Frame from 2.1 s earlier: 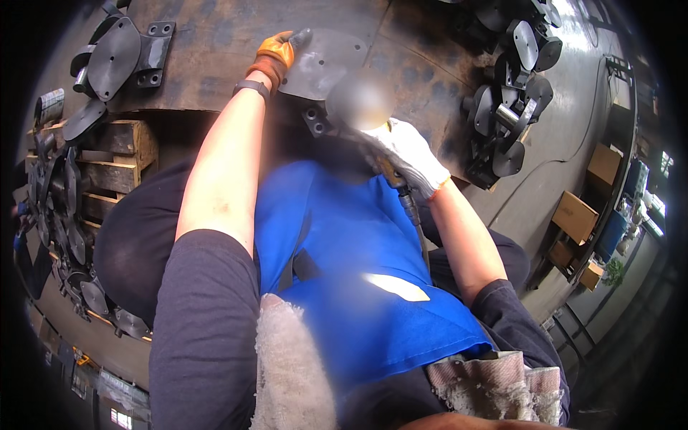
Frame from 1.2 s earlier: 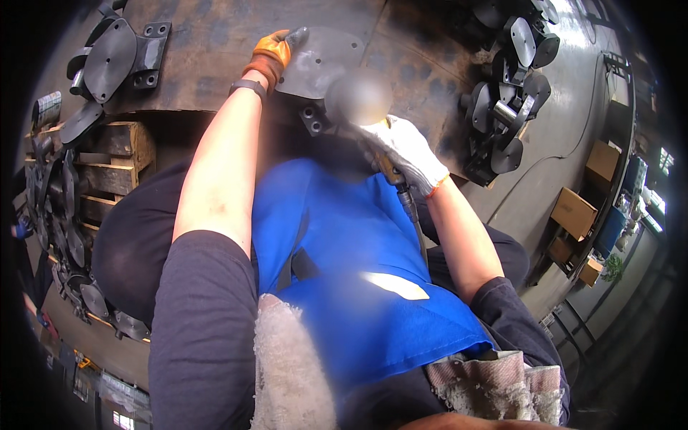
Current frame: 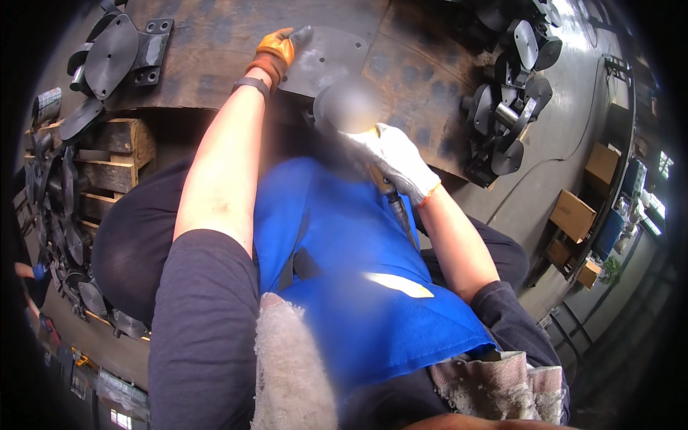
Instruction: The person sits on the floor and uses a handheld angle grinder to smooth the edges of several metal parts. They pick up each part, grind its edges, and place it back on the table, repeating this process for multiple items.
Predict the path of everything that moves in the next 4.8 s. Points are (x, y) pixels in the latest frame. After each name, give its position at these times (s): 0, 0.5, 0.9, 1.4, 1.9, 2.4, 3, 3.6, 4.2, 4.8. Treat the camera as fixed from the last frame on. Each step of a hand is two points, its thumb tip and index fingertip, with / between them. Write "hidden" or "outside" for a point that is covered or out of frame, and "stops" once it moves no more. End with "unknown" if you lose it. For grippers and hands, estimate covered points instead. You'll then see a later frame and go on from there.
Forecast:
dark metal bracket with oval plate: (321, 60) (324, 60) (321, 59) (322, 61) (321, 61) (315, 57) (322, 65) (308, 70) (314, 72) (318, 72)
yellow angle grinder: (373, 150) (367, 145) (370, 136) (369, 144) (387, 140) (403, 159) (409, 157) (386, 150) (377, 133) (375, 131)
left hand: (308, 30)/(303, 34) (310, 30)/(308, 34) (308, 31)/(303, 34) (304, 31)/(299, 33) (306, 35)/(297, 31) (283, 37)/(284, 46) (306, 28)/(282, 47) (276, 38)/(281, 50) (281, 42)/(287, 48) (286, 42)/(290, 48)
right hand: (343, 138)/(355, 153) (339, 135)/(353, 151) (344, 123)/(357, 144) (342, 129)/(357, 149) (370, 121)/(370, 135) (389, 142)/(387, 155) (395, 139)/(390, 153) (367, 131)/(369, 155) (358, 113)/(358, 132) (352, 110)/(356, 132)

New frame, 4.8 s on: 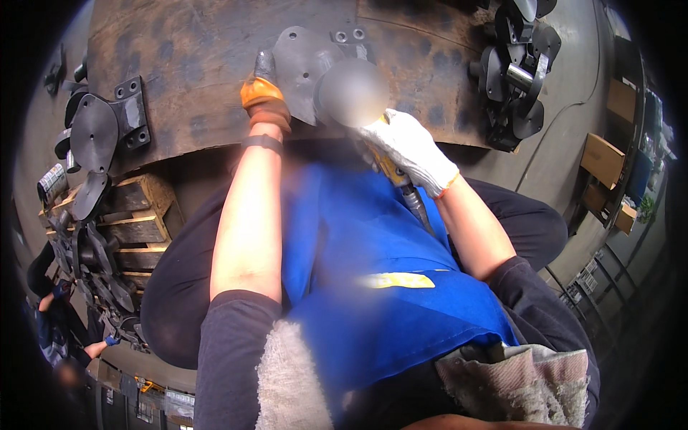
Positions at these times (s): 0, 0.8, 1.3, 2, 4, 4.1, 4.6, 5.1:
yellow angle grinder: (380, 138) (385, 137) (396, 148) (384, 141) (395, 129) (394, 127) (394, 130) (402, 133)
left hand: (263, 55)/(271, 57) (265, 56)/(275, 61) (261, 52)/(274, 61) (263, 54)/(270, 59) (263, 52)/(275, 62) (263, 52)/(275, 62) (267, 50)/(274, 63) (274, 42)/(279, 54)
right hand: (349, 122)/(360, 142) (357, 115)/(368, 137) (371, 132)/(378, 150) (357, 127)/(369, 145) (372, 114)/(379, 133) (371, 114)/(378, 132) (371, 116)/(379, 132) (377, 123)/(387, 138)

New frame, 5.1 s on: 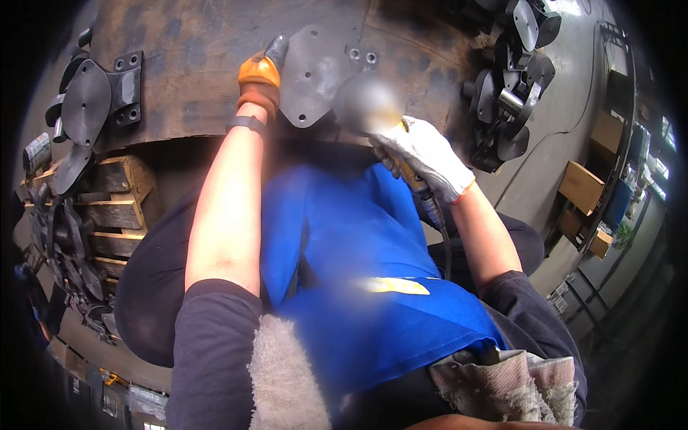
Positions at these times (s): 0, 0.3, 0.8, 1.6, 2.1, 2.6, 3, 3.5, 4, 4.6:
yellow angle grinder: (396, 143) (391, 135) (392, 132) (390, 145) (383, 153) (377, 129) (373, 137) (379, 142) (378, 171) (416, 182)
left hand: (282, 38)/(283, 51) (284, 39)/(283, 48) (284, 38)/(286, 48) (288, 38)/(283, 51) (286, 39)/(283, 50) (286, 38)/(285, 49) (285, 39)/(285, 50) (286, 39)/(285, 51) (286, 37)/(286, 46) (269, 31)/(257, 50)
right hand: (374, 129)/(380, 146) (369, 120)/(375, 143) (370, 115)/(379, 137) (367, 135)/(376, 147) (359, 145)/(368, 159) (354, 114)/(361, 132) (350, 122)/(356, 141) (352, 120)/(359, 138) (358, 157)/(366, 172) (396, 177)/(393, 182)

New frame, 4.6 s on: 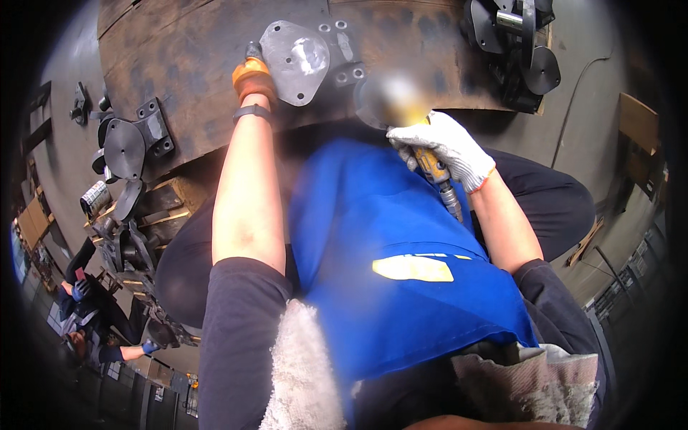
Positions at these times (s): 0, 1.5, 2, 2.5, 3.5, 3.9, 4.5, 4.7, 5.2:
yellow angle grinder: (417, 134) (337, 107) (391, 119) (374, 115) (359, 101) (355, 97) (352, 95) (373, 105) (418, 115)
left hand: (249, 46)/(251, 64) (260, 47)/(271, 51) (259, 46)/(263, 61) (258, 48)/(263, 63) (261, 48)/(265, 60) (262, 47)/(266, 60) (260, 48)/(265, 61) (258, 48)/(264, 60) (251, 45)/(254, 60)
right hand: (391, 134)/(395, 141) (309, 110)/(336, 119) (362, 117)/(376, 126) (340, 115)/(361, 122) (327, 101)/(345, 111) (324, 96)/(344, 107) (318, 91)/(340, 105) (341, 101)/(360, 115) (395, 113)/(399, 120)

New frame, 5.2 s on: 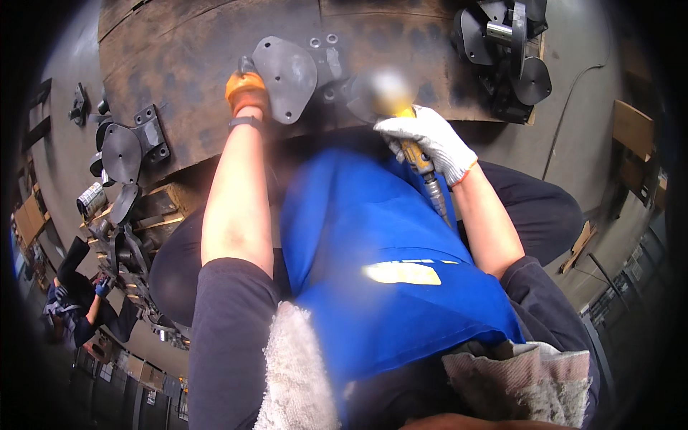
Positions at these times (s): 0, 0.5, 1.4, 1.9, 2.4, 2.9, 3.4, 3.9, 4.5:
dark metal bracket with oval plate: (284, 78) (287, 85) (294, 84) (294, 85) (295, 84) (295, 84) (295, 84) (296, 85) (285, 85)
yellow angle grinder: (405, 129) (372, 135) (358, 123) (363, 126) (365, 121) (375, 129) (362, 124) (386, 136) (367, 139)
left hand: (248, 55)/(251, 69) (259, 55)/(255, 63) (273, 51)/(264, 56) (271, 52)/(262, 57) (272, 51)/(262, 57) (271, 52)/(263, 56) (271, 52)/(263, 56) (271, 52)/(262, 57) (243, 68)/(253, 77)
right hand: (382, 127)/(387, 133) (343, 141)/(356, 135) (327, 133)/(351, 129) (329, 133)/(352, 128) (333, 125)/(352, 123) (346, 139)/(361, 131) (333, 136)/(348, 127) (357, 140)/(371, 138) (336, 143)/(351, 139)

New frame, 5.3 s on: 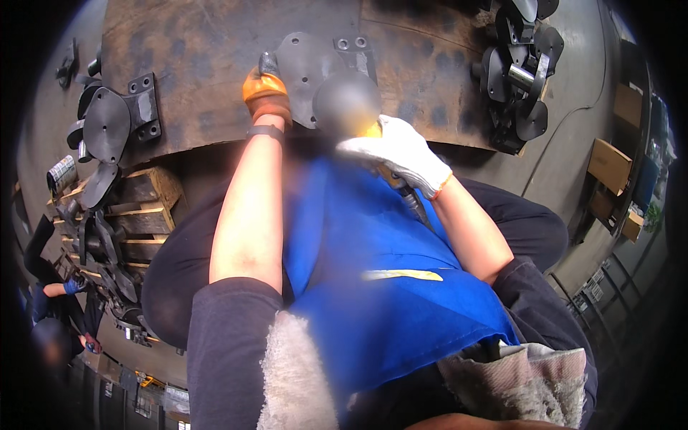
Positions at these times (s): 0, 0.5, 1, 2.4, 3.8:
yellow angle grinder: (375, 144) (436, 132) (425, 143) (412, 123) (415, 133)
left hand: (268, 54)/(273, 63) (267, 47)/(266, 59) stops
right hand: (343, 145)/(356, 140) (415, 129)/(415, 127) (404, 141)/(404, 146) (391, 112)/(389, 119) (394, 129)/(397, 134)

